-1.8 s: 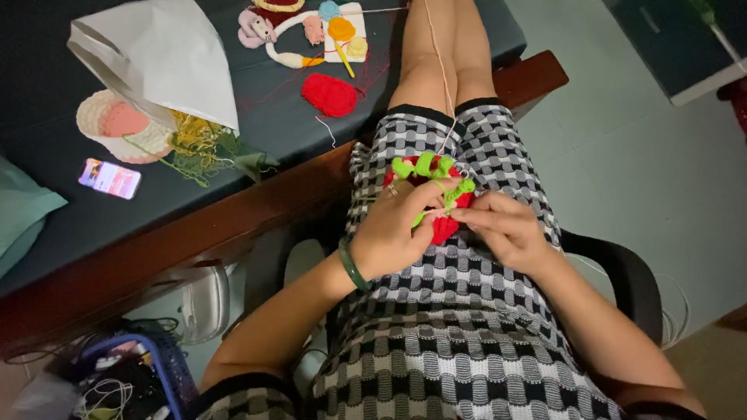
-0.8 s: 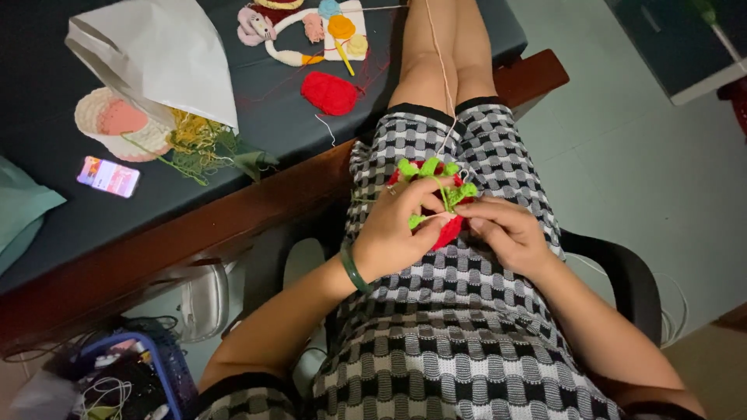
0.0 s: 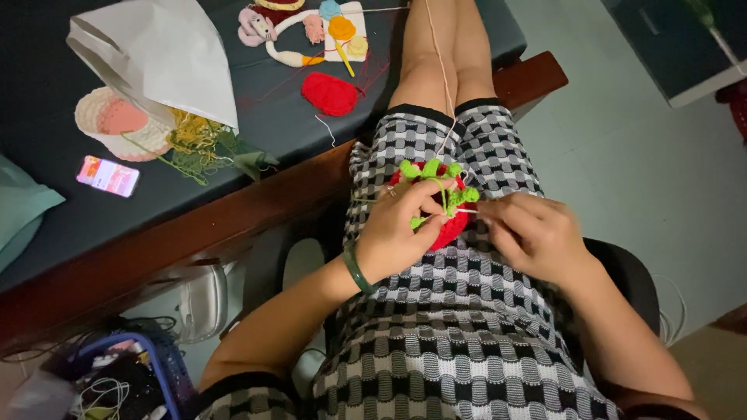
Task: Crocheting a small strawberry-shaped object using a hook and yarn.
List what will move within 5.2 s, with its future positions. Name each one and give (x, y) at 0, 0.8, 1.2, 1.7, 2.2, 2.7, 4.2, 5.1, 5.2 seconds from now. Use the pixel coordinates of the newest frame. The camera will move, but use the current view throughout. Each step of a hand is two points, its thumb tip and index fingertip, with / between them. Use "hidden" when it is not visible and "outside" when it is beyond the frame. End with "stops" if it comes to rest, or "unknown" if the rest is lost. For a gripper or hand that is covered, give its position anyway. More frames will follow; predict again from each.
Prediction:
red and green crocheted strawberry: (438, 208) (438, 208) (438, 208) (435, 205) (436, 206) (435, 207) (439, 213) (420, 200) (438, 212)
yellow-handled crochet hook: (477, 212) (471, 218) (470, 217) (482, 210) (478, 216) (474, 218) (472, 215) (464, 223) (473, 232)
left hand: (444, 219)/(453, 183) (446, 218)/(450, 173) (445, 220)/(448, 173) (444, 205)/(452, 192) (446, 207)/(451, 197) (448, 206)/(455, 197) (442, 224)/(466, 160) (449, 221)/(462, 183) (458, 217)/(441, 162)
right hand: (491, 218)/(481, 213) (489, 226)/(462, 215) (488, 228)/(461, 215) (487, 215)/(480, 207) (485, 220)/(480, 220) (482, 223)/(479, 224) (485, 220)/(469, 211) (470, 219)/(462, 214) (472, 217)/(465, 207)

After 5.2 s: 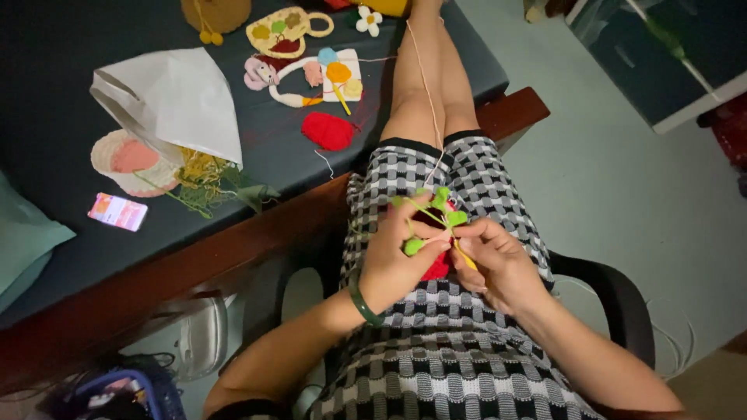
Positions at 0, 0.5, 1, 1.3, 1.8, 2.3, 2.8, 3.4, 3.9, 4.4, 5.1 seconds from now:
red and green crocheted strawberry: (430, 237) (435, 242) (442, 246) (439, 239) (443, 246) (446, 251) (446, 254) (447, 259) (450, 253) stops
yellow-handled crochet hook: (465, 255) (462, 244) (465, 240) (463, 239) (475, 244) (482, 242) (484, 243) (484, 248) (479, 243) stops
left hand: (448, 241)/(431, 190) (434, 245)/(436, 186) (442, 248)/(446, 194) (445, 243)/(454, 201) (449, 254)/(448, 196) (455, 248)/(471, 187) (453, 252)/(475, 180) (449, 260)/(479, 202) (461, 253)/(470, 192) (459, 247)/(461, 190) (458, 240)/(455, 179)
right hand: (463, 241)/(456, 232) (482, 249)/(458, 238) (475, 248)/(451, 233) (470, 240)/(459, 231) (471, 254)/(476, 228) (482, 249)/(485, 220) (486, 248)/(485, 231) (492, 256)/(488, 252) (488, 252)/(469, 235) (479, 250)/(465, 233) (482, 247)/(470, 229)

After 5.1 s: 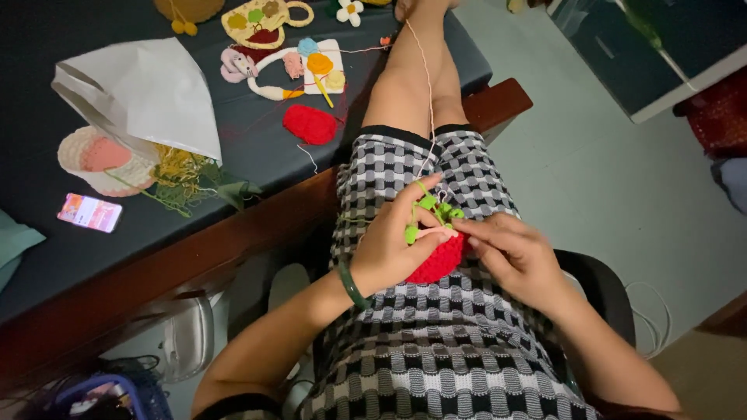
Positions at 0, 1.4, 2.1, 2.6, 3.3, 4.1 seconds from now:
left hand: (444, 235)/(440, 174) (444, 235)/(452, 209) (439, 232)/(447, 212) (434, 224)/(443, 212) (437, 231)/(446, 215) (444, 244)/(435, 168)

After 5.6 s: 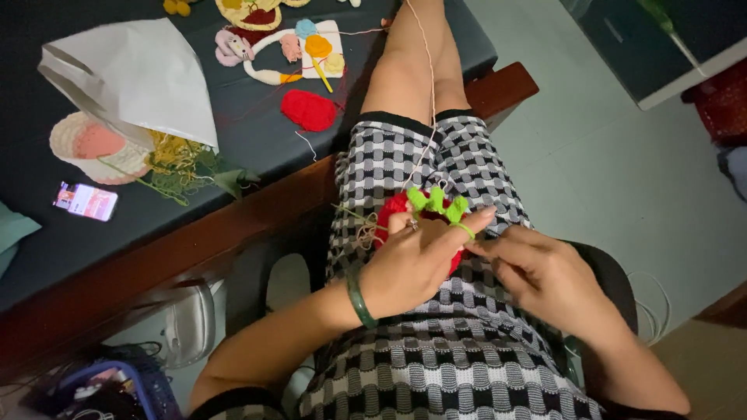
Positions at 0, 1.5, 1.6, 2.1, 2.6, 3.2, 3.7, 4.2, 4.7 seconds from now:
red and green crocheted strawberry: (420, 228) (432, 248) (431, 250) (426, 250) (424, 250) (431, 245) (436, 240) (435, 233) (431, 229)
left hand: (449, 244)/(486, 217) (444, 242)/(460, 158) (447, 244)/(463, 162) (444, 251)/(474, 173) (440, 252)/(475, 187) (443, 241)/(469, 182) (448, 253)/(464, 182) (447, 248)/(474, 185) (463, 246)/(476, 235)
right hand: (497, 261)/(470, 248) (479, 247)/(461, 229) (478, 245)/(466, 231) (483, 252)/(468, 248) (495, 254)/(473, 254) (485, 249)/(464, 233) (476, 245)/(462, 236) (472, 249)/(457, 233) (471, 260)/(456, 247)

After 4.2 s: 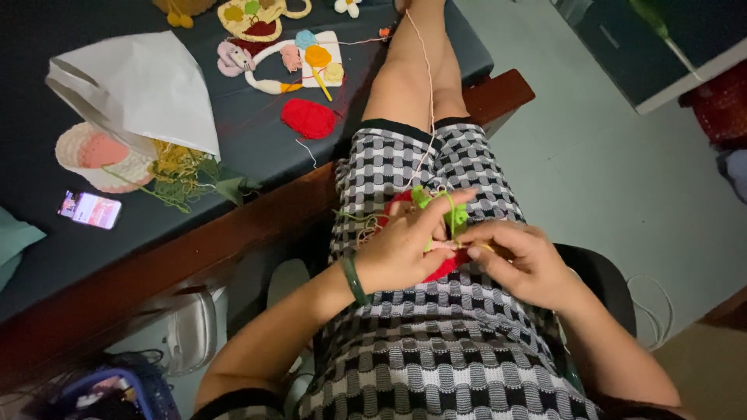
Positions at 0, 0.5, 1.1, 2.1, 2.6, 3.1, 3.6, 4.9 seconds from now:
yellow-handled crochet hook: (480, 246) (477, 253) (478, 264) (468, 237) (470, 229) (473, 221) (466, 228) (472, 229)
left hand: (445, 250)/(470, 188) (459, 248)/(472, 237) (443, 260)/(455, 270) (440, 241)/(464, 223) (459, 250)/(456, 197) (446, 226)/(460, 188) (434, 234)/(451, 200) (456, 227)/(476, 213)
right hand: (469, 251)/(454, 235) (469, 262)/(453, 249) (464, 268)/(437, 265) (470, 246)/(445, 232) (458, 233)/(442, 221) (471, 224)/(472, 212) (463, 228)/(462, 221) (475, 233)/(463, 228)

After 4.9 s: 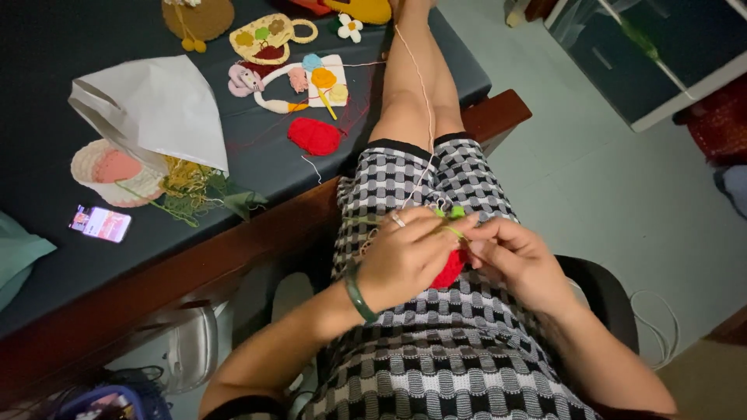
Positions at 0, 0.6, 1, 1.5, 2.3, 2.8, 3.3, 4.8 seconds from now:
left hand: (455, 239)/(474, 226) (436, 246)/(448, 220) (435, 245)/(453, 210) (448, 251)/(460, 213) (434, 251)/(442, 234) (441, 250)/(453, 214) (440, 243)/(448, 238) (441, 258)/(455, 241)

